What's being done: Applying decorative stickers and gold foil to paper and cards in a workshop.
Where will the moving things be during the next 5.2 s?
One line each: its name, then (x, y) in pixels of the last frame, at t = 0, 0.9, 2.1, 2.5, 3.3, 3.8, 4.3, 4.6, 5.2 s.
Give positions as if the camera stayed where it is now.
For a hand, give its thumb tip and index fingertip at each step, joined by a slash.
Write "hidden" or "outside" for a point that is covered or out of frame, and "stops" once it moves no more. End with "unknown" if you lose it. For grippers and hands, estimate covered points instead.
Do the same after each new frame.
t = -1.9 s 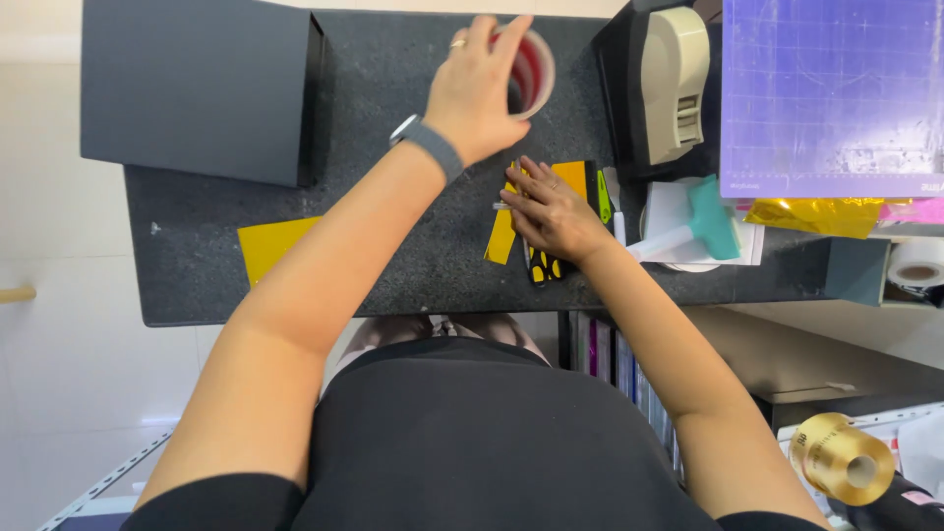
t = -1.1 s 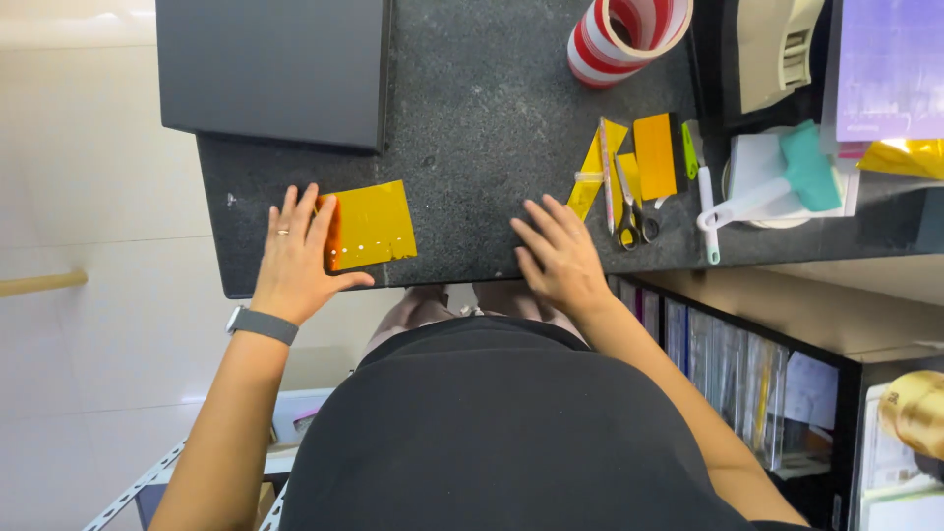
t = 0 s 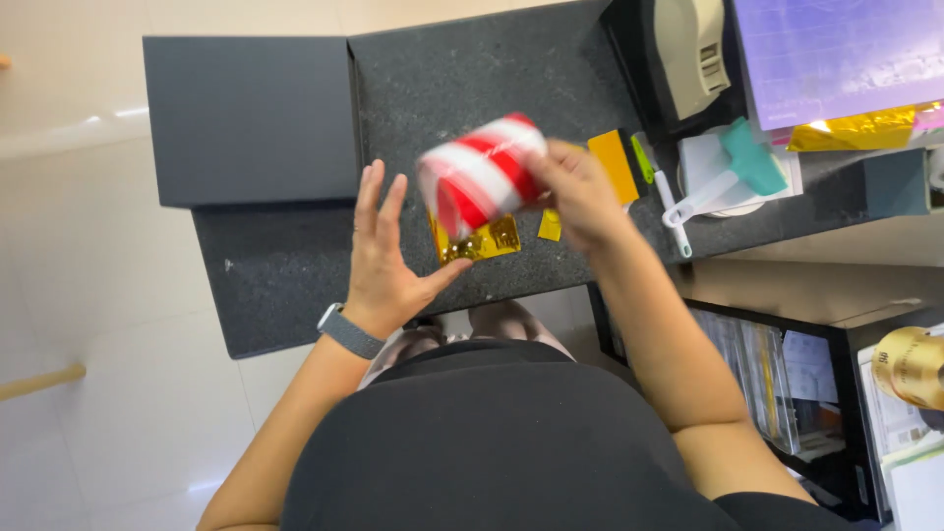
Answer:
red and white striped tape roll: (482, 174) (377, 283) (369, 284) (485, 80) (496, 77) (496, 77) (515, 115) (440, 227) (371, 270)
left hand: (471, 263)/(406, 176) (375, 313)/(353, 276) (369, 294)/(362, 274) (273, 175)/(229, 132) (136, 88)/(70, 45) (196, 133)/(142, 115) (375, 184)/(320, 111) (456, 285)/(406, 201) (320, 264)/(379, 270)
right hand: (524, 151)/(515, 162) (415, 262)/(400, 266) (401, 278)/(396, 244) (487, 121)/(483, 108) (354, 228)/(328, 197) (329, 120)/(327, 55) (532, 103)/(539, 115) (469, 191)/(462, 197) (412, 248)/(409, 251)

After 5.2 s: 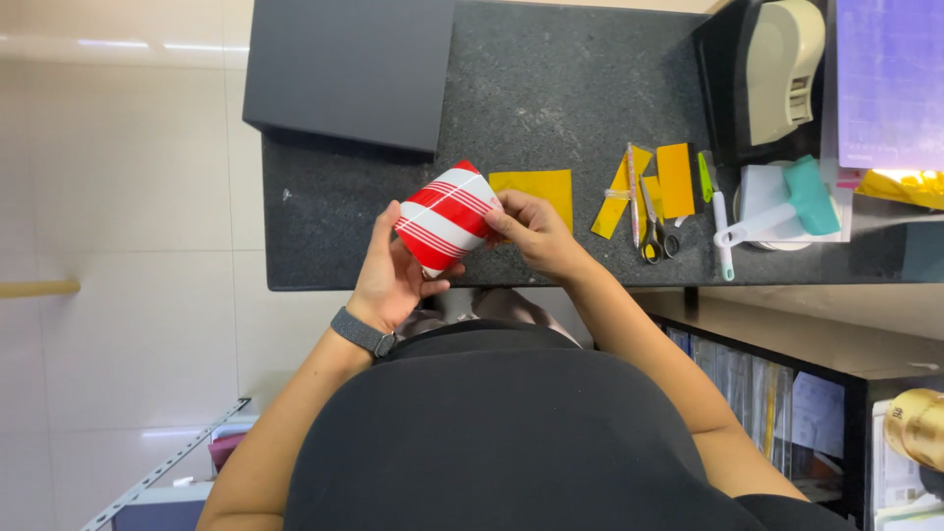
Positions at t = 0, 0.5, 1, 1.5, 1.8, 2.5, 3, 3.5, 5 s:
red and white striped tape roll: (447, 218) (443, 233) (442, 246) (417, 245) stops
left hand: (393, 205)/(440, 226) (462, 273)/(437, 206) (450, 262)/(428, 190) (420, 235)/(395, 210) (445, 277)/(402, 221) (452, 284)/(392, 242) stops
right hand: (483, 209)/(476, 213) (473, 210)/(461, 212) (451, 206)/(439, 209) (449, 266)/(443, 233) (455, 258)/(454, 238) (461, 262)/(461, 243) (468, 244)/(471, 230) (467, 243)/(469, 241) (470, 247)/(474, 239)

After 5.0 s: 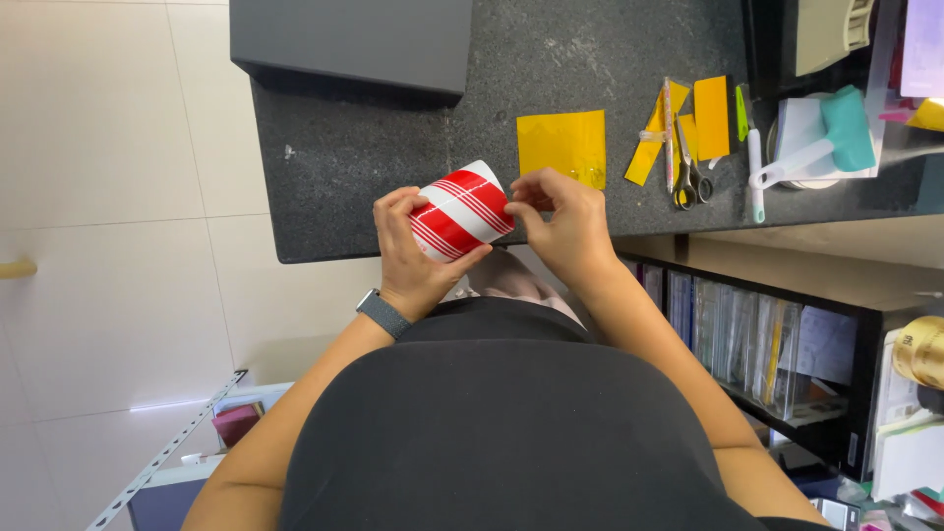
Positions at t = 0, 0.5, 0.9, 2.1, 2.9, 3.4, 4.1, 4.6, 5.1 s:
red and white striped tape roll: (460, 211) (458, 211) (454, 209) (452, 194) (572, 237) (586, 227) (629, 223) (605, 254) (579, 241)
left hand: (486, 246)/(422, 206) (483, 245)/(423, 207) (483, 245)/(421, 206) (485, 228)/(416, 183) (571, 250)/(532, 258) (573, 199)/(541, 226) (637, 246)/(618, 243) (585, 229)/(565, 257) (571, 203)/(552, 217)
right hand: (506, 204)/(513, 195) (511, 198)/(515, 198) (498, 203)/(513, 197) (465, 217)/(468, 165) (594, 195)/(596, 196) (630, 144)/(632, 149) (614, 137)/(611, 131) (581, 113)/(586, 119) (559, 103)/(563, 106)

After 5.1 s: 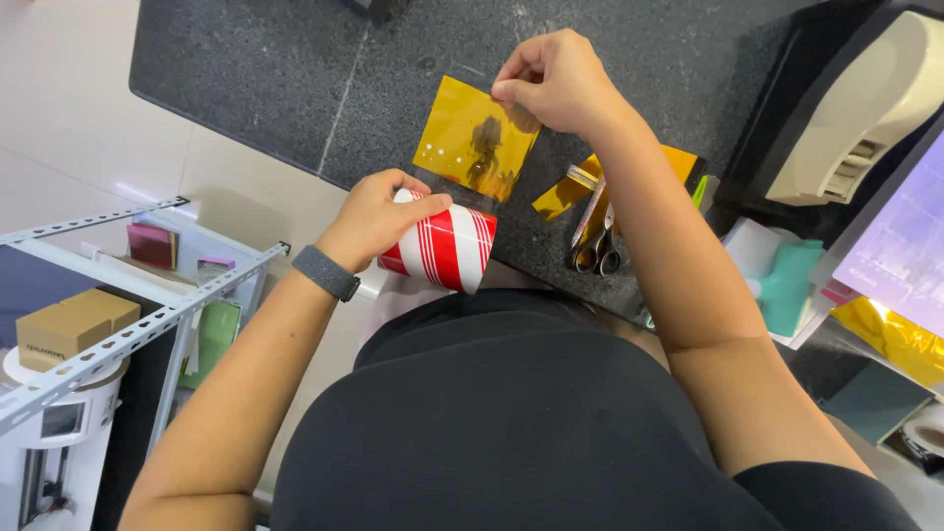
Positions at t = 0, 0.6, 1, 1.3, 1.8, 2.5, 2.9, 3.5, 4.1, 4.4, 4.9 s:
red and white striped tape roll: (440, 243) (384, 211) (377, 155) (382, 140) (391, 143) (406, 145) (397, 141) (388, 127) (373, 102) stops
left hand: (445, 200)/(426, 204) (403, 186)/(397, 165) (433, 114)/(419, 95) (451, 113)/(441, 73) (450, 122)/(439, 74) (436, 120)/(434, 69) (440, 121)/(440, 67) (446, 122)/(446, 63) (489, 100)/(488, 88) (468, 179)/(480, 146) (465, 200)/(489, 154)
right hand: (497, 89)/(501, 95) (515, 124)/(520, 115) (522, 173)/(549, 174) (514, 169)/(545, 174) (514, 172)/(541, 174) (509, 166)/(522, 172) (513, 156)/(531, 153) (523, 125)/(529, 102) (515, 134)/(516, 109) (508, 137)/(510, 111) (491, 150)/(489, 124)

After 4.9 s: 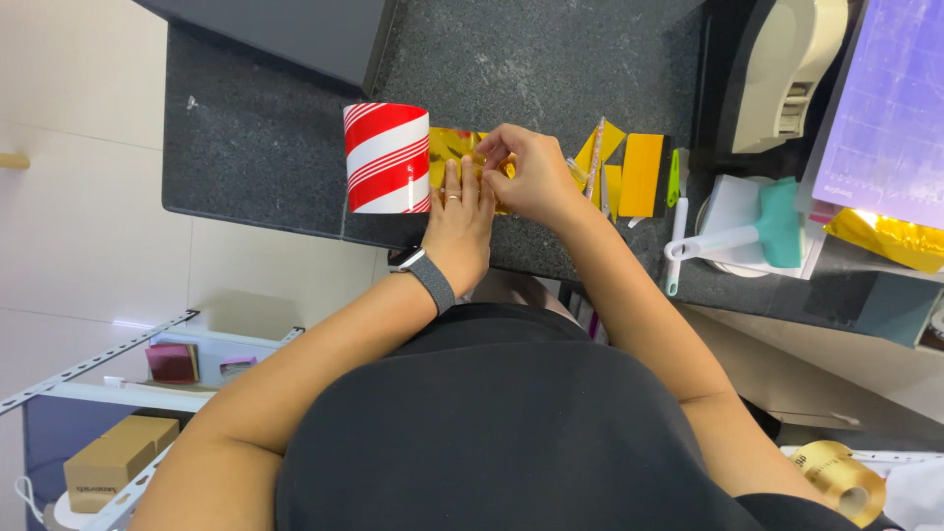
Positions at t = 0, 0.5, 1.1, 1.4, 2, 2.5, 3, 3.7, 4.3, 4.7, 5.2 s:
red and white striped tape roll: (386, 158) (386, 158) (386, 158) (386, 158) (378, 160) (405, 158) (433, 157) (457, 168) (459, 209) (469, 207) (466, 210)
square gold foil sheet with white backing: (466, 167) (466, 167) (466, 167) (466, 167) (466, 174) (482, 180) (437, 245) (441, 255) (441, 129) (464, 114) (489, 99)
black-handled scissors: (605, 199) (605, 199) (605, 199) (605, 199) (605, 199) (605, 199) (605, 199) (605, 199) (605, 199) (605, 199) (609, 220)
left hand: (475, 225)/(486, 180) (475, 227)/(486, 177) (482, 248)/(483, 180) (471, 251)/(474, 190) (420, 215)/(395, 212) (431, 228)/(423, 202) (413, 211)/(367, 178) (415, 211)/(392, 159) (432, 162)/(431, 157) (439, 130)/(438, 148) (457, 125)/(425, 106)
right hand: (489, 174)/(482, 152) (495, 179)/(490, 158) (463, 200)/(462, 147) (478, 197)/(493, 130) (422, 164)/(424, 124) (431, 145)/(431, 102) (446, 204)/(474, 175) (472, 205)/(478, 197) (473, 192)/(475, 192) (475, 202)/(480, 193) (603, 251)/(618, 224)

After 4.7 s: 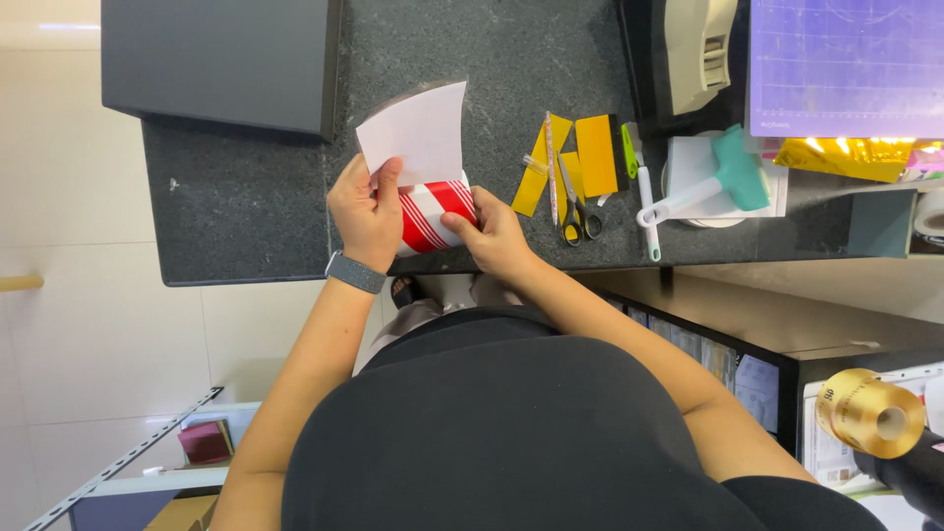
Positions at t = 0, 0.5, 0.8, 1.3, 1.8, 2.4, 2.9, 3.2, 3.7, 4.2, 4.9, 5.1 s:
red and white striped tape roll: (434, 215) (434, 218) (431, 225) (431, 218) (439, 224) (454, 228) (465, 244) (473, 243) (477, 244) stops
square gold foil sheet with white backing: (416, 137) (435, 118) (451, 125) (445, 112) (444, 122) (443, 127) (445, 146) stops
black-handled scissors: (575, 207) (577, 203) (602, 186) (536, 184) (539, 144) (506, 172) (569, 179) (547, 185) (533, 189) (524, 188) (504, 198) (494, 202)
left hand: (392, 154)/(396, 171) (410, 148)/(379, 138) (412, 148)/(422, 139) (399, 142)/(418, 130) (422, 149)/(378, 100) (418, 141)/(410, 156) (426, 152)/(430, 153) stops
right hand: (447, 215)/(451, 207) (581, 234)/(588, 206) (608, 221)/(606, 192) (552, 226)/(535, 172) (512, 190)/(522, 150) (479, 197)/(494, 175) (575, 215)/(565, 191) (573, 211)/(554, 186) (562, 215)/(547, 192) (557, 213)/(543, 188) (536, 225)/(525, 194) (525, 225)/(525, 189)

